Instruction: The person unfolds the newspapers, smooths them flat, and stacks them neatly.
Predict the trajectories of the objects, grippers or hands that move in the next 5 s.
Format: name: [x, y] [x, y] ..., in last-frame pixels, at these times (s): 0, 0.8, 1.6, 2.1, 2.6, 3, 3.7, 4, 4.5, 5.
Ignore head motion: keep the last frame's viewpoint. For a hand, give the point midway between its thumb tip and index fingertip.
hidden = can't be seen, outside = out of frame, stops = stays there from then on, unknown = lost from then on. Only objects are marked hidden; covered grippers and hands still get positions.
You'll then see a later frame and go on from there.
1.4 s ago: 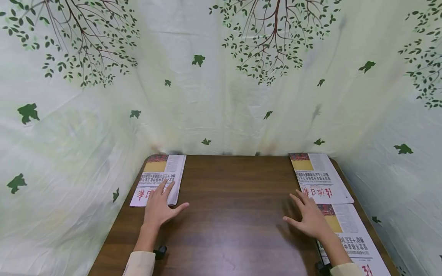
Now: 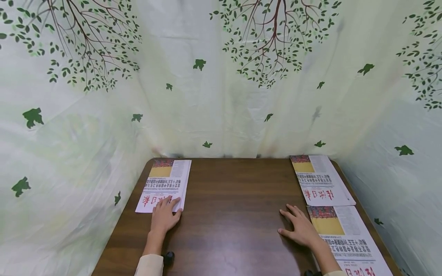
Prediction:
printed newspaper: [164, 185] [181, 187] [206, 192] [218, 195] [226, 198] [235, 201] [241, 204] stops
left hand: [174, 204] [192, 208] [216, 215] [228, 217] [239, 222] [247, 226] [252, 231] [256, 232] [253, 231] [254, 229]
right hand: [272, 219] [272, 218] [270, 218] [260, 217] [258, 218] [255, 220] [257, 223] stops

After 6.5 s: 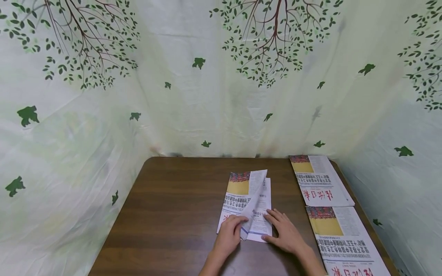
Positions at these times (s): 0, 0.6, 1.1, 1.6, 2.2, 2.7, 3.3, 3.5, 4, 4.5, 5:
printed newspaper: [247, 205] [249, 207] [245, 208] [241, 208] [236, 208] stops
left hand: [238, 221] [228, 222] [217, 222] [208, 223] [201, 221] [196, 222] [190, 220] [189, 219] [188, 219] [182, 220] [184, 218]
right hand: [256, 225] [260, 226] [262, 226] [264, 226] [266, 226] [268, 225] stops

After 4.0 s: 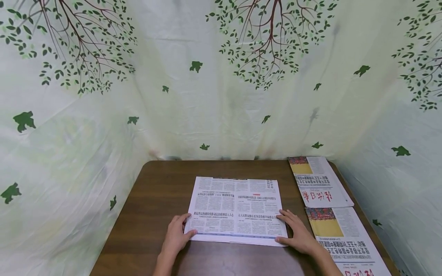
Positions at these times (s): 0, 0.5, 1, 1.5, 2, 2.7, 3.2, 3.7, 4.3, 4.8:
printed newspaper: [235, 209] [235, 210] [235, 209] [235, 209] [234, 211] [236, 214] [236, 217] [237, 218] [236, 222] [239, 223]
right hand: [269, 226] [269, 226] [269, 225] [269, 225] [270, 225] [274, 221] [275, 221] [275, 221] [276, 221] [280, 218]

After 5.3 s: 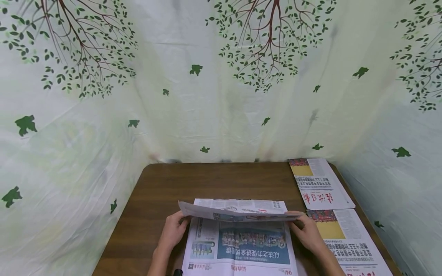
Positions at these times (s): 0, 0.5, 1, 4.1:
left hand: [187, 215] [186, 213] [186, 208] [193, 206]
right hand: [280, 218] [281, 215] [282, 215] [278, 206]

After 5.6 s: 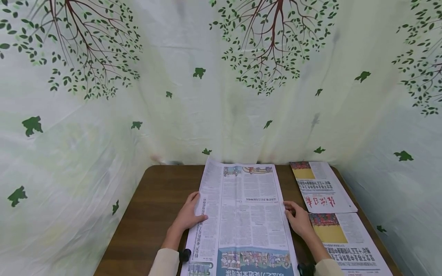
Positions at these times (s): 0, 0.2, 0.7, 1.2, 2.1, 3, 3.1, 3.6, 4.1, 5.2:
left hand: [197, 203] [198, 203] [200, 204] [213, 220] [224, 229] [248, 231] [251, 231] [265, 228] [276, 225] [273, 228]
right hand: [278, 206] [278, 209] [281, 217] [281, 217] [283, 223] [281, 227] [282, 226] [281, 228] stops

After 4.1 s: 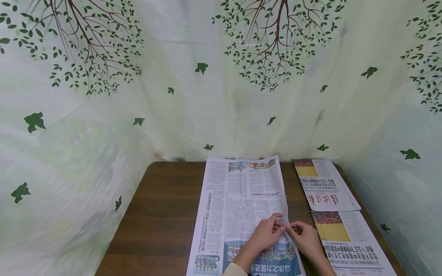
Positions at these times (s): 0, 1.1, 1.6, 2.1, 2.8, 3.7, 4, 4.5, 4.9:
left hand: [279, 223] [275, 226] [273, 226] [271, 226] [250, 222] [235, 218] [228, 217] [218, 217] [210, 216]

